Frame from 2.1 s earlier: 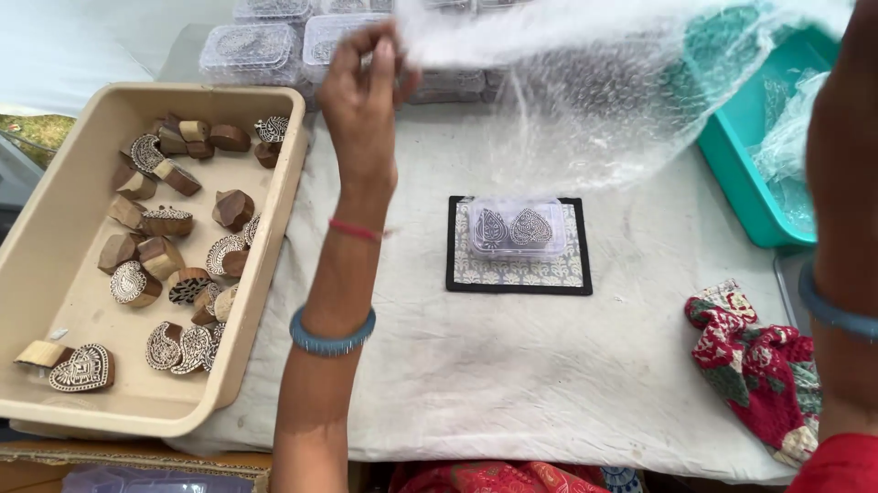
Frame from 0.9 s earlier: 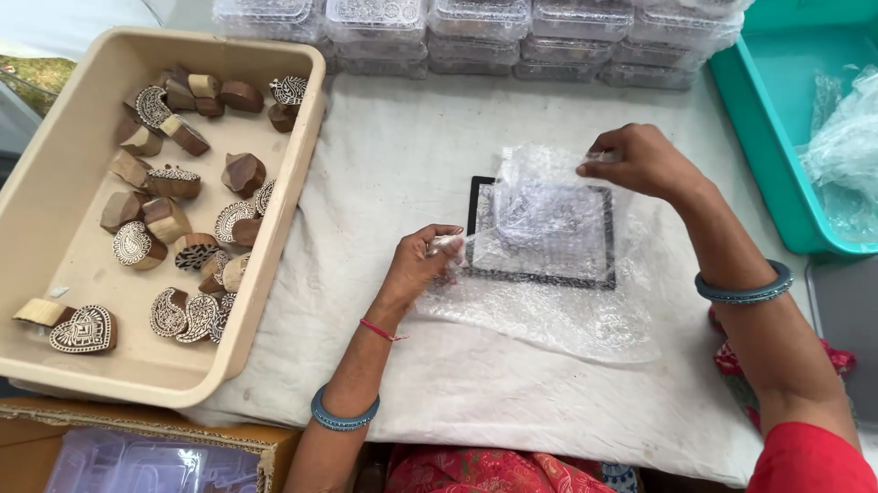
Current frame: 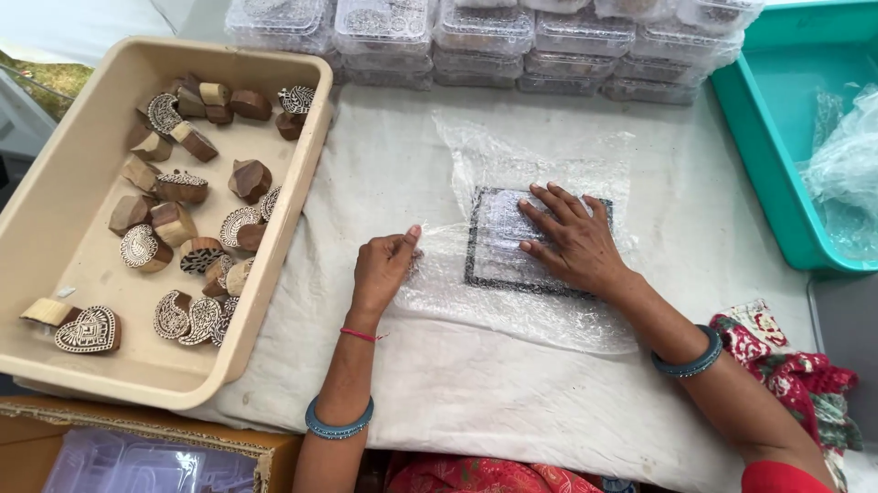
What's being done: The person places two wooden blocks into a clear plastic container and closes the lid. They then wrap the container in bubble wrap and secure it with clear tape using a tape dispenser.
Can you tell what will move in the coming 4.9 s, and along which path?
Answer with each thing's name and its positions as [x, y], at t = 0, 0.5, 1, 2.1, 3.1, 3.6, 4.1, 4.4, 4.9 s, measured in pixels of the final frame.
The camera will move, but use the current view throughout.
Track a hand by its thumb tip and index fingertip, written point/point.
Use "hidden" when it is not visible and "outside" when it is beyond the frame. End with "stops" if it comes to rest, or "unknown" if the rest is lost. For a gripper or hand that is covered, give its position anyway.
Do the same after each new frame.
left hand: [418, 228]/[403, 267] [436, 213]/[460, 178] [411, 226]/[418, 220] [438, 210]/[435, 202] [424, 224]/[423, 210] [529, 249]/[522, 204] [531, 255]/[527, 205] [531, 256]/[527, 206] [520, 229]/[516, 183]
right hand: [523, 247]/[521, 204] [525, 246]/[524, 205] [523, 243]/[522, 203] [446, 151]/[457, 155] [452, 210]/[443, 192] [554, 171]/[560, 137] [536, 168]/[535, 153] [555, 141]/[556, 140] [572, 193]/[570, 167]

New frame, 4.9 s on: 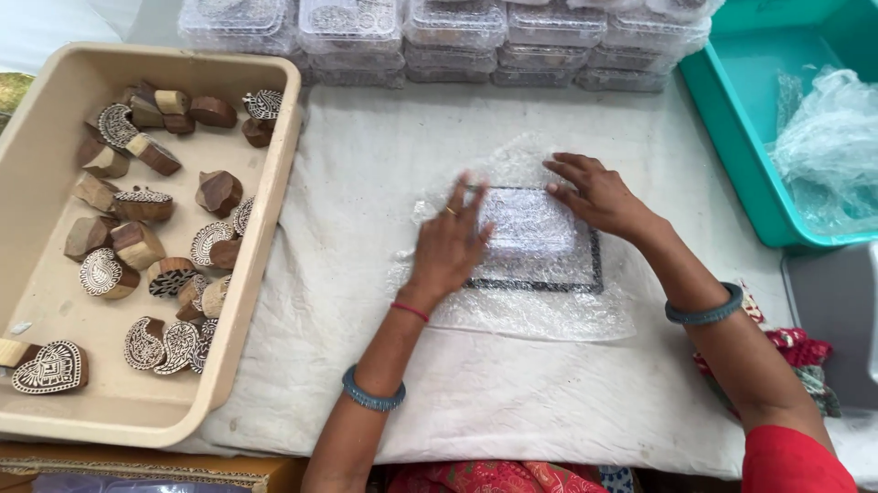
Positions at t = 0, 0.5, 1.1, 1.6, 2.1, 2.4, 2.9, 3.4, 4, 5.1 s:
left hand: [500, 232]/[492, 184] [420, 189]/[411, 161] [516, 262]/[510, 205] [519, 279]/[525, 221] [422, 235]/[403, 191] [444, 253]/[437, 223] [468, 258]/[481, 231] [492, 270]/[499, 240] [495, 275]/[490, 187] [504, 280]/[499, 192]
right hand: [550, 190]/[547, 163] [577, 240]/[579, 191] [606, 258]/[626, 221] [615, 243]/[621, 209] [533, 262]/[542, 204] [533, 262]/[540, 206] [532, 271]/[542, 207] [533, 272]/[544, 207] [552, 284]/[571, 195] [559, 287]/[575, 194]

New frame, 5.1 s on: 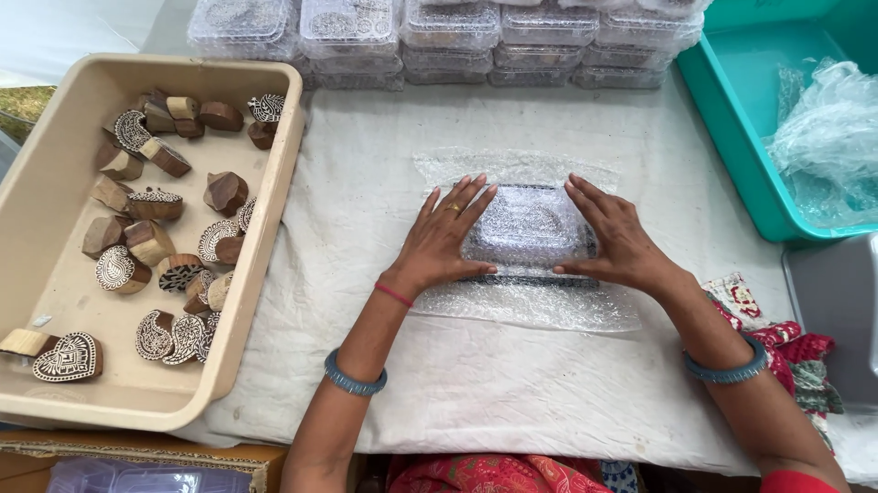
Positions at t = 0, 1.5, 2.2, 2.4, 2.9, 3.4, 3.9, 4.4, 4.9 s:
clear bubble wrap sheet: [524, 238] [525, 228] [514, 229] [514, 228] [516, 226] [512, 214] [500, 212] stops
clear plastic container with two wooden blocks: [524, 226] [521, 212] stops
left hand: [502, 271]/[493, 184] [501, 218]/[484, 157] [484, 230]/[491, 220] [496, 236]/[485, 229] [506, 229]/[491, 227] [493, 230]/[493, 220] [346, 185]/[350, 171] [439, 231]/[427, 197] [379, 190]/[377, 180]
right hand: [556, 276]/[568, 185] [547, 211]/[570, 154] [579, 240]/[564, 224] [573, 245]/[564, 228] [547, 294]/[533, 247] [548, 204]/[548, 195] stops

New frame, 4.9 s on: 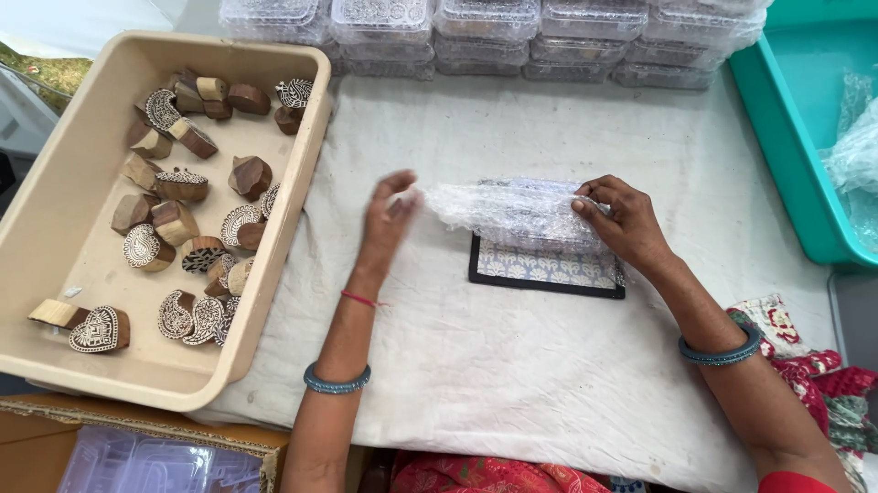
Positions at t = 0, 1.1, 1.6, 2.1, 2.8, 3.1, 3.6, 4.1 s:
clear bubble wrap sheet: [524, 215] [537, 212] [532, 212] [540, 213] [555, 214] [546, 214] [538, 215] [533, 212]
left hand: [405, 183]/[403, 174] [542, 242]/[548, 230] [541, 245]/[543, 229] [544, 220]/[560, 161] [544, 205]/[540, 200] [540, 226]/[537, 186] [484, 188]/[476, 191] [401, 154]/[393, 153]
right hand: [577, 202]/[577, 204] [587, 215]/[594, 184] [606, 187]/[603, 188] [606, 165]/[601, 178] [572, 245]/[591, 196] [592, 224]/[595, 213] [591, 207]/[597, 218] [585, 204]/[596, 214]

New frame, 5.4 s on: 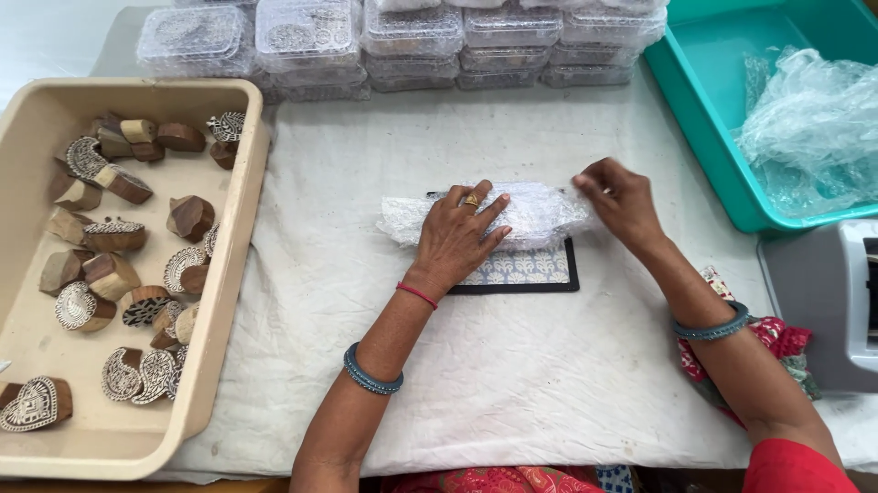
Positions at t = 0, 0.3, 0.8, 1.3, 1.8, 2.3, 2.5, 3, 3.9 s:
left hand: [509, 231]/[504, 199] [507, 232]/[504, 201] [507, 232]/[504, 201] [506, 232]/[505, 203] [507, 232]/[506, 201] [485, 229]/[462, 178] [375, 202]/[348, 168] [464, 237]/[449, 196] [498, 222]/[487, 189]
right hand: [577, 183]/[583, 185] [575, 214]/[584, 191] [600, 207]/[597, 196] [576, 201]/[572, 193] [523, 197]/[521, 158] [493, 207]/[483, 173] [494, 208]/[482, 179] [493, 209]/[482, 180] [511, 196]/[515, 167]

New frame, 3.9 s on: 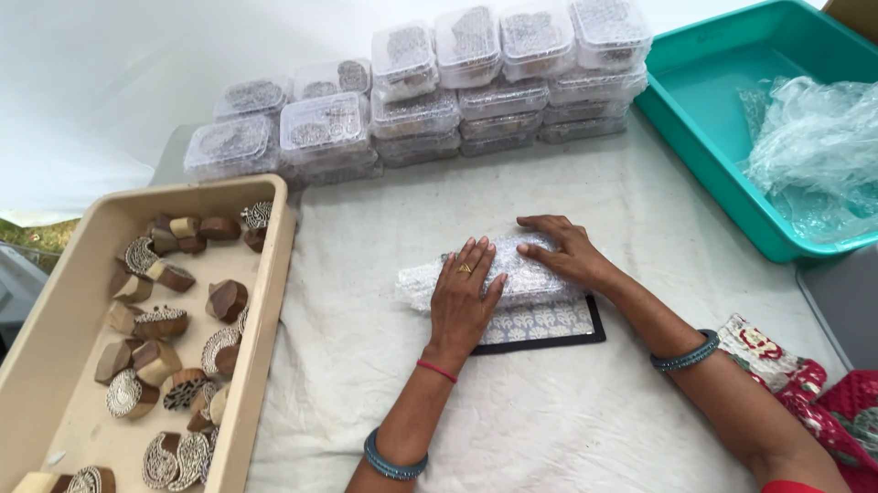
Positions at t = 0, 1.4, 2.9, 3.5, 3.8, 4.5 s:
left hand: [505, 277]/[493, 246] [503, 275]/[493, 259] [498, 275]/[486, 255] [480, 272]/[486, 261] [480, 273]/[486, 259] [472, 270]/[480, 254]
right hand: [518, 251]/[520, 222] [517, 249]/[521, 231] [532, 257]/[522, 235] [535, 254]/[523, 235] [539, 255]/[526, 236] [544, 257]/[529, 237]

